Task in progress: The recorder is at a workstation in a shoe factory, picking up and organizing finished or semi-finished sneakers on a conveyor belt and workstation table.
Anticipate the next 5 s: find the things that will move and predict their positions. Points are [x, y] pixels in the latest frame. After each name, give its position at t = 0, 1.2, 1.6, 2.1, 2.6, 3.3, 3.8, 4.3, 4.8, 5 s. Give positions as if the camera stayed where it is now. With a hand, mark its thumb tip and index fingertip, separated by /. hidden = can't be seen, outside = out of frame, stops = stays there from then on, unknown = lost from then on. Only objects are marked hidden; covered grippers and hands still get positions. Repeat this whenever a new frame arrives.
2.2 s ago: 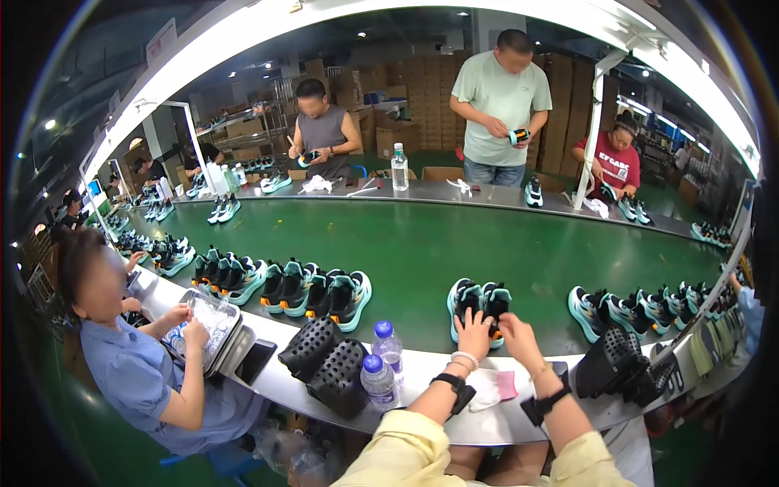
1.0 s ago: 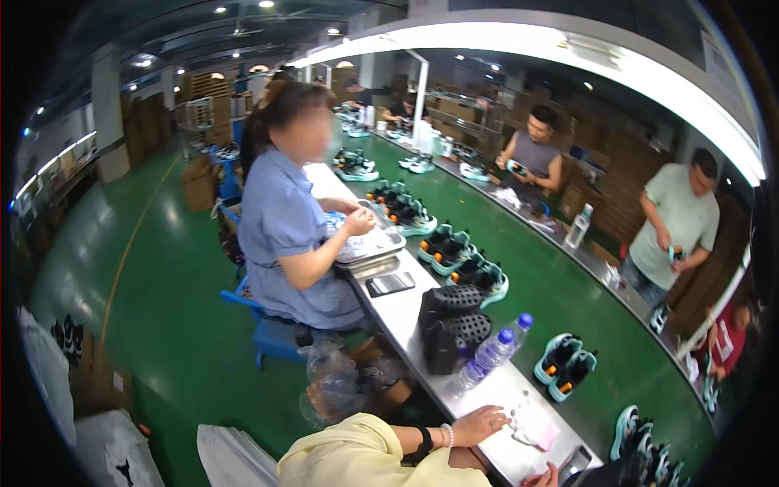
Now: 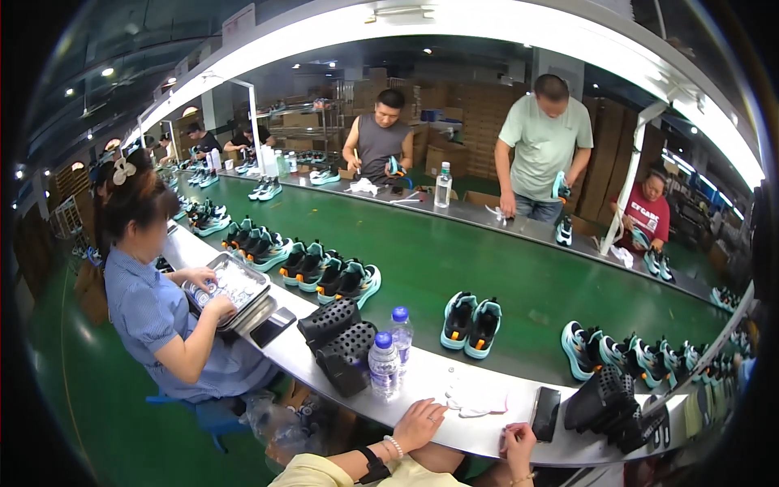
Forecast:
black and mint sneaker: [577, 349] [577, 349] [585, 349] [588, 346] [576, 337] [523, 339] [506, 340] [502, 340] [494, 335] [495, 331]
black and mint sneaker: [612, 356] [612, 356] [612, 356] [621, 363] [585, 361] [525, 348] stops
black perforated shoe insert: hidden hidden hidden hidden hidden [605, 397] [600, 397] [523, 337] [500, 332] hidden
left hand: [443, 418]/[446, 407] [457, 408]/[461, 394] [586, 368]/[594, 353] [604, 369]/[623, 351] [597, 368]/[581, 352] [528, 352]/[532, 332] [511, 318]/[505, 303] [514, 319]/[504, 320] stops
right hand: [509, 432]/[510, 432] [512, 429]/[504, 432] [509, 432]/[506, 433] [513, 432]/[509, 436] [510, 432]/[508, 432] [605, 387]/[619, 386] [605, 396]/[619, 404] [528, 346]/[549, 349] [496, 335]/[504, 340] [502, 331]/[502, 336]

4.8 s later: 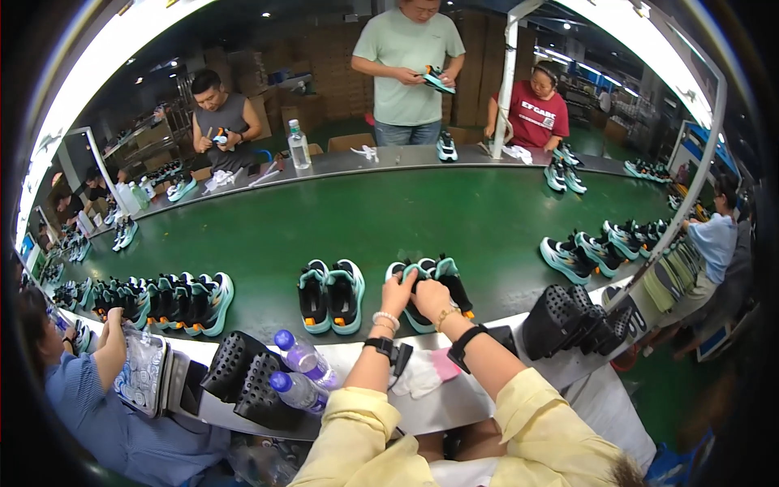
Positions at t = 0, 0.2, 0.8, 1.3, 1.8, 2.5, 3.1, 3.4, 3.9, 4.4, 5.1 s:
black and mint sneaker: [408, 298] [407, 293] [414, 289] [413, 296] [443, 304] [439, 310] stops
black and mint sneaker: [450, 286] [450, 286] [450, 286] [450, 286] [450, 286] [434, 290] [440, 278] [416, 284] [411, 284] [406, 290] [392, 294]
black perforated shoe insert: hidden hidden hidden hidden [605, 328] [608, 279] hidden hidden hidden hidden hidden
left hand: [417, 270]/[405, 273] [420, 271]/[407, 272] [424, 292]/[421, 271] [409, 295]/[400, 284] [426, 284]/[414, 259] [437, 319]/[435, 305] [440, 322]/[434, 313] [420, 324]/[410, 322] [414, 319]/[407, 314] [413, 325]/[404, 311] [428, 355]/[423, 337]
right hand: [411, 293]/[422, 294] [416, 285]/[419, 289] [416, 327]/[422, 317] [537, 315]/[543, 292] [606, 319]/[609, 314] [606, 299]/[619, 288] [447, 289]/[452, 288] [407, 283]/[408, 282] [406, 287]/[406, 287] [393, 285]/[394, 285] [454, 382]/[447, 379]

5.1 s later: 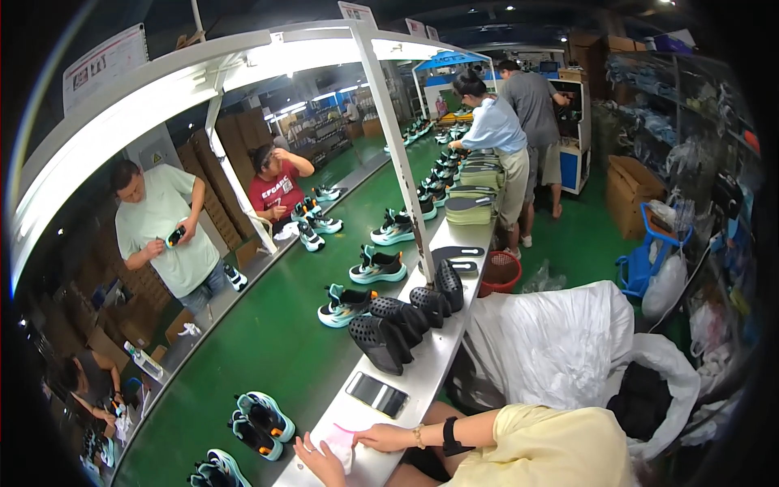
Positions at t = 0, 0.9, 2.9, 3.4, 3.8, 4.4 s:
black and mint sneaker: [347, 308] [347, 308] [347, 308] [347, 308] [347, 308] [333, 317]
black and mint sneaker: [377, 267] [377, 267] [377, 267] [377, 267] [377, 267] [361, 288]
white glove with pink cuff: [337, 446] [347, 442] [301, 462] [365, 425] [363, 435] [363, 435]
left hand: [324, 442]/[310, 435] [355, 447]/[333, 442] [296, 471]/[296, 455] [374, 440]/[354, 426] [342, 345]/[333, 330] [366, 308]/[365, 287]
right hand: [359, 442]/[356, 444] [370, 439]/[370, 438] [388, 431]/[381, 431] [389, 420]/[386, 425] [398, 430]/[394, 433] [392, 437]/[391, 437]

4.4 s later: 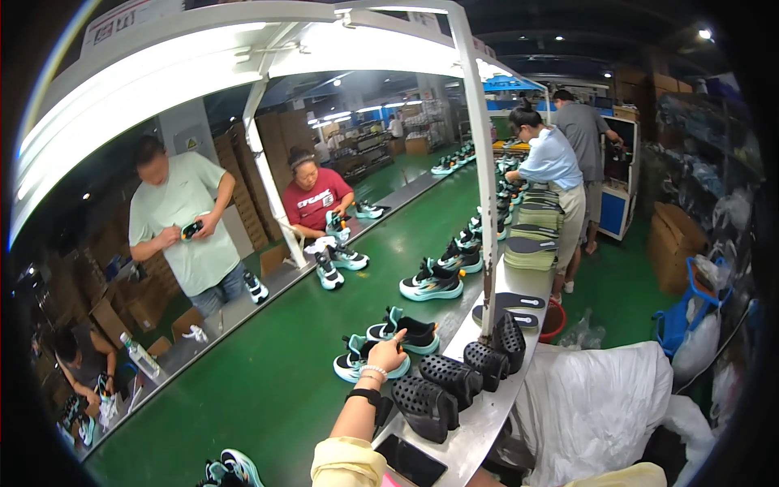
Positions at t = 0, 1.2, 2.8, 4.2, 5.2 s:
black and mint sneaker: [365, 362] [268, 473] [279, 468] [286, 468] outside
black and mint sneaker: [404, 332] [304, 450] [304, 450] [304, 450] [283, 465]
black perforated shoe insert: [422, 408] [422, 408] [296, 444] hidden hidden
black perforated shoe insert: hidden hidden hidden [446, 372] [305, 469]
left hand: [404, 355]/[406, 329] [324, 470]/[294, 457] [273, 442]/[280, 451] [285, 463]/[261, 448] [305, 484]/[297, 472]
right hand: outside [434, 446]/[418, 454] [287, 461]/[296, 454] [453, 380]/[460, 358] [318, 475]/[326, 457]

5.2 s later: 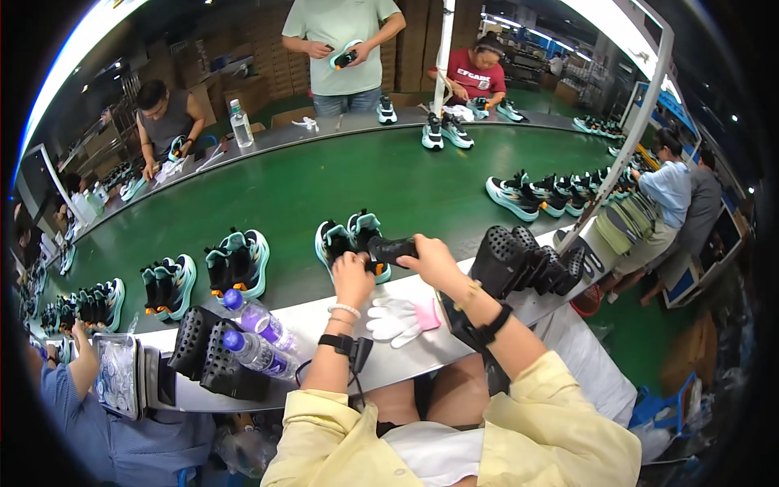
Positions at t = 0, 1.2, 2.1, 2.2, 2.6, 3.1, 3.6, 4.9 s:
black and mint sneaker: [369, 241] [375, 228] [554, 259] stops
left hand: [364, 272]/[365, 258] [364, 284]/[355, 269] [362, 305]/[353, 291] stops
right hand: [401, 260]/[416, 249] [347, 242]/[349, 242] [426, 332]/[424, 324] [428, 338]/[426, 329] [430, 335]/[428, 336] stops

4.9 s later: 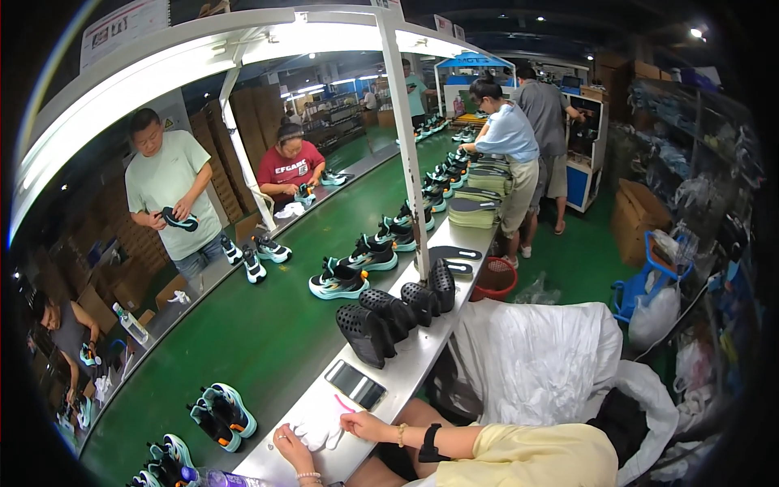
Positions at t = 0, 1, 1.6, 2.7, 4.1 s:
black and mint sneaker: [338, 281] [338, 281] [338, 281] [313, 299] [309, 299]
black and mint sneaker: [369, 256] [369, 256] [369, 256] [335, 278] [337, 288]
left hand: [287, 429]/[291, 428] [287, 433]/[286, 430] [291, 430]/[285, 426] [351, 284]/[336, 266] [354, 299]/[338, 293]
right hand: [351, 425]/[349, 427] [349, 428]/[346, 430] [358, 425]/[353, 431] [397, 379]/[395, 383] [400, 374]/[396, 375]

